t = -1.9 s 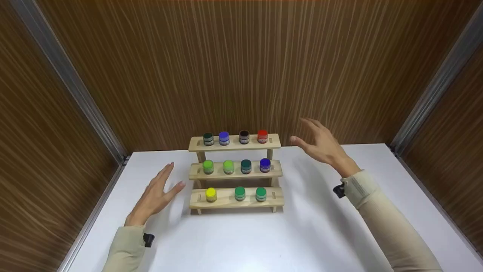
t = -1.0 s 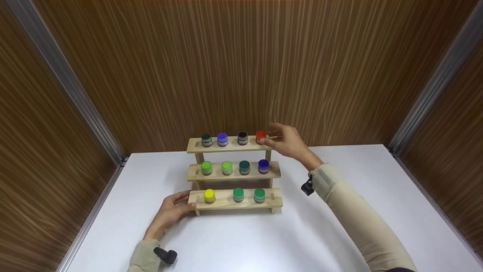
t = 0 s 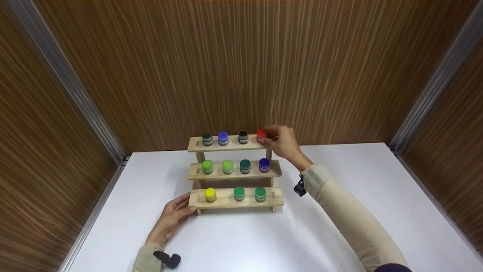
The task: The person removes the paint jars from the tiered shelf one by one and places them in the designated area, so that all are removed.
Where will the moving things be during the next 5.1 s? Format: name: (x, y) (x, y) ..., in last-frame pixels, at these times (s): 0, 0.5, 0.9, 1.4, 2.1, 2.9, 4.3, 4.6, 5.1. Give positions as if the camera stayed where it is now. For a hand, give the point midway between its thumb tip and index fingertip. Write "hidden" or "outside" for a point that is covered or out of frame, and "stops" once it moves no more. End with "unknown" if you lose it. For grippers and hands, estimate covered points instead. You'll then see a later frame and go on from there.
red paint jar: (262, 136) (271, 133) (284, 134) (295, 138) (303, 153) (302, 165) stops
right hand: (265, 134) (275, 131) (290, 131) (299, 136) (308, 150) (307, 163) (300, 139) (289, 131) (267, 128)

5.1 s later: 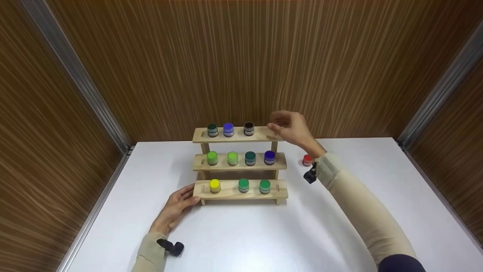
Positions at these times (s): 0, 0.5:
right hand: (274, 120) (256, 124)

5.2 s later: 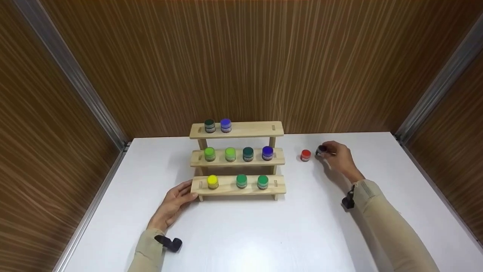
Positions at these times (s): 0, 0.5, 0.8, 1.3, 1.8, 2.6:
right hand: (326, 148) (324, 152) (325, 152) (320, 138) (299, 122) (262, 110)

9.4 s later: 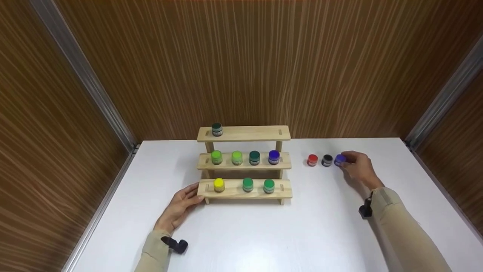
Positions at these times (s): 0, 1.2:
right hand: (346, 158) (306, 119)

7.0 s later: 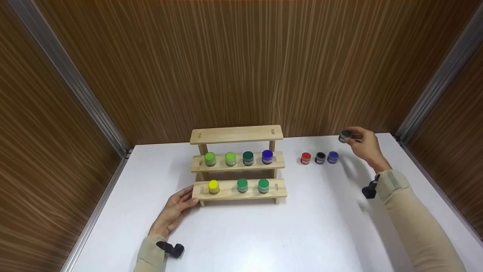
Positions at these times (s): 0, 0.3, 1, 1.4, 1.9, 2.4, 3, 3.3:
dark green paint jar: (345, 137) (346, 144) (345, 155) stops
right hand: (349, 134) (351, 141) (350, 151) (351, 153) (351, 151) (341, 139) (313, 138) (297, 141)

